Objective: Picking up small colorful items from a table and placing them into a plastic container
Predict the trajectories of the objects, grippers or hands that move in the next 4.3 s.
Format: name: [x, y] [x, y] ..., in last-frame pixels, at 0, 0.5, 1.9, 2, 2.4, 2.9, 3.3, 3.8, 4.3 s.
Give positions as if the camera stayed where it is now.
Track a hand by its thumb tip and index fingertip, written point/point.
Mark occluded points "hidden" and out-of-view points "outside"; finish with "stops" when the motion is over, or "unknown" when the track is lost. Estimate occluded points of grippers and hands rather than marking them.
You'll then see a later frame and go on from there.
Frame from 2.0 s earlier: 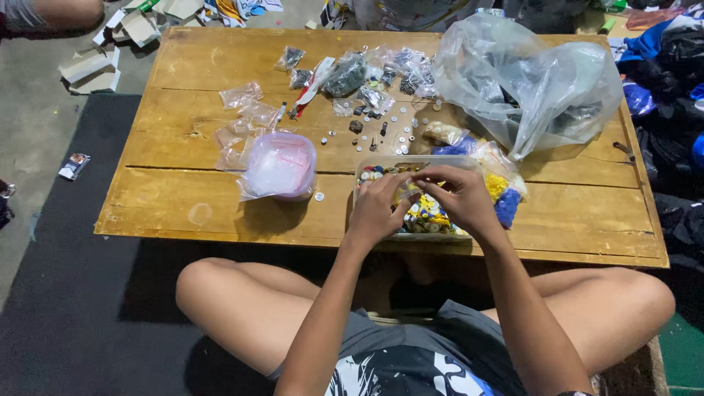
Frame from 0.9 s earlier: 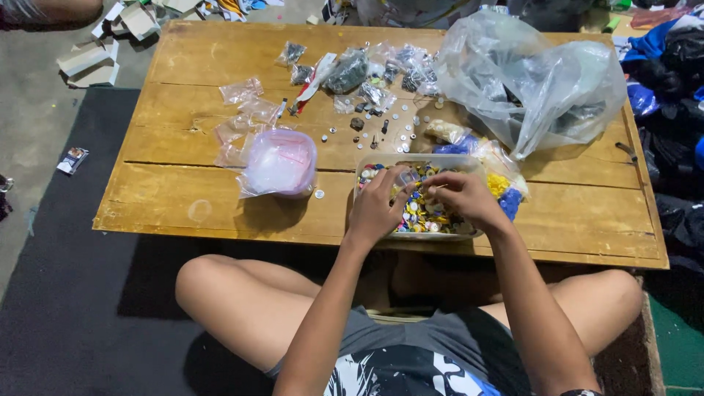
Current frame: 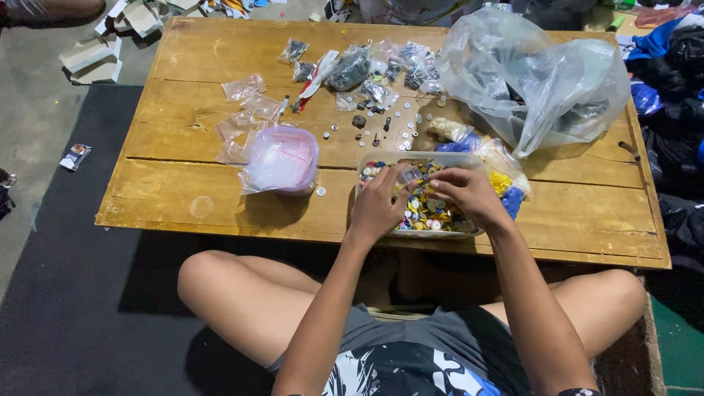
left hand: [415, 184]/[410, 166] [417, 186]/[410, 166] [416, 187]/[410, 168] [417, 189]/[412, 169] [415, 199]/[416, 171] [413, 193]/[412, 170] [410, 181]/[407, 161] stops
right hand: [429, 186]/[429, 177] [430, 190]/[429, 177] [438, 177]/[437, 166] [442, 172]/[440, 162] [440, 180]/[424, 163] [438, 168]/[429, 154] [441, 205]/[441, 186] [407, 209]/[411, 185] [438, 194]/[431, 170]

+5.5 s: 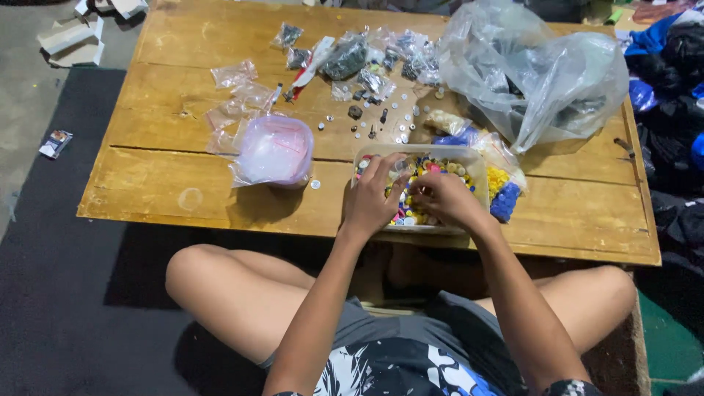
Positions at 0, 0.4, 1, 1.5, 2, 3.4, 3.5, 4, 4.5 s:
small clear plastic bag of buttons: [397, 171] [398, 170] [399, 171] [399, 170] [398, 170] [406, 182] [407, 180] [402, 174] [400, 175]
left hand: [410, 176]/[405, 157] [410, 174]/[405, 154] [410, 176]/[405, 155] [409, 174]/[406, 155] [410, 175]/[405, 155] [408, 194]/[414, 166] [407, 193]/[413, 164] [405, 185]/[405, 158] [410, 183]/[404, 159]
right hand: [415, 200]/[413, 193] [437, 186]/[428, 170] [426, 191]/[424, 180] [426, 197]/[422, 194] [423, 209]/[414, 199] [434, 175]/[421, 165] [430, 176]/[419, 163] [448, 219]/[432, 176] [431, 197]/[423, 176]

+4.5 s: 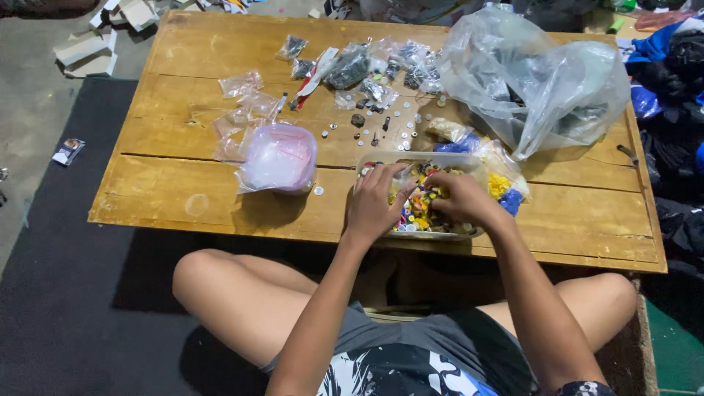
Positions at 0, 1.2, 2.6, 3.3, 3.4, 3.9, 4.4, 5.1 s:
right hand: [433, 204]/[425, 183] [454, 183]/[438, 175] [436, 188]/[432, 178] [415, 193]/[415, 188] [428, 183]/[423, 185] [419, 186]/[419, 179] [435, 171]/[429, 168] [429, 174]/[419, 162]

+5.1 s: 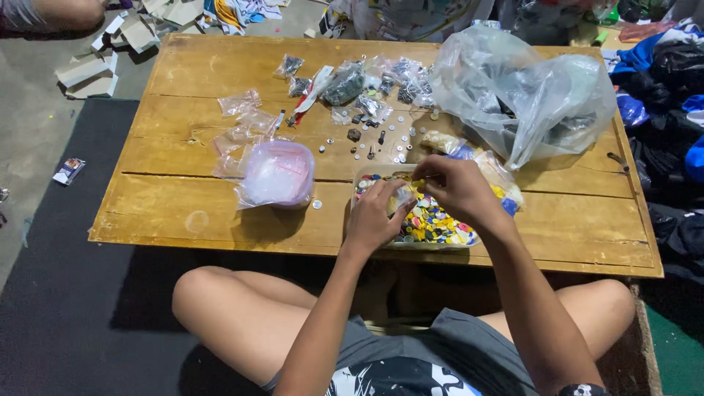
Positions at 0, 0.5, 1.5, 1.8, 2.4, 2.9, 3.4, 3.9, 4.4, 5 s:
right hand: [424, 186]/[414, 175] [429, 174]/[423, 165] [421, 195]/[419, 188] [420, 194]/[426, 190] [428, 186]/[424, 180] [426, 186]/[417, 176] [418, 233]/[418, 201] [423, 186]/[422, 179] [435, 197]/[425, 186] [434, 211]/[433, 193]

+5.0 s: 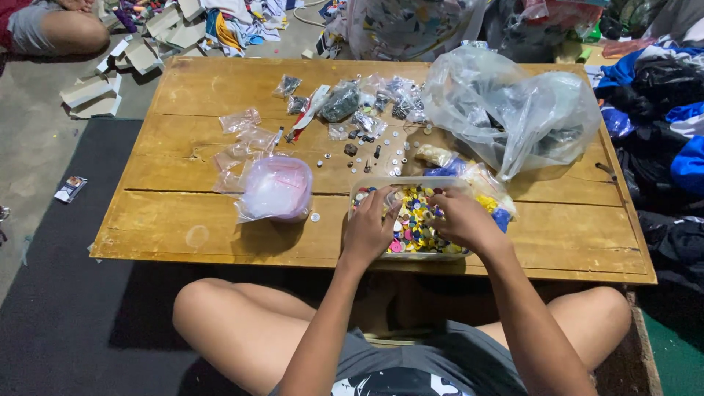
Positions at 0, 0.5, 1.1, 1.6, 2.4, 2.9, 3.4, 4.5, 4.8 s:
right hand: [430, 221]/[428, 204] [423, 210]/[421, 204] [416, 215]/[417, 210] [418, 182]/[419, 173] [423, 250]/[418, 209] [427, 214]/[421, 200] [436, 202]/[421, 192] [414, 221]/[409, 213] [410, 221]/[405, 216]

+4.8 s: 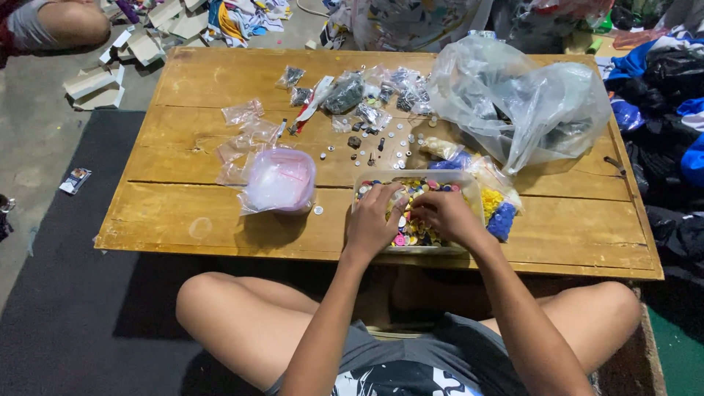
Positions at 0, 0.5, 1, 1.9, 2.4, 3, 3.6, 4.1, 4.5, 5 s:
right hand: [413, 215]/[408, 209] [435, 192]/[425, 185] [422, 197]/[412, 186] [436, 217]/[446, 206] [434, 223]/[444, 212] [423, 219]/[422, 201] [424, 208]/[421, 192] [426, 205]/[421, 190] [439, 199]/[428, 186] [439, 205]/[424, 186]

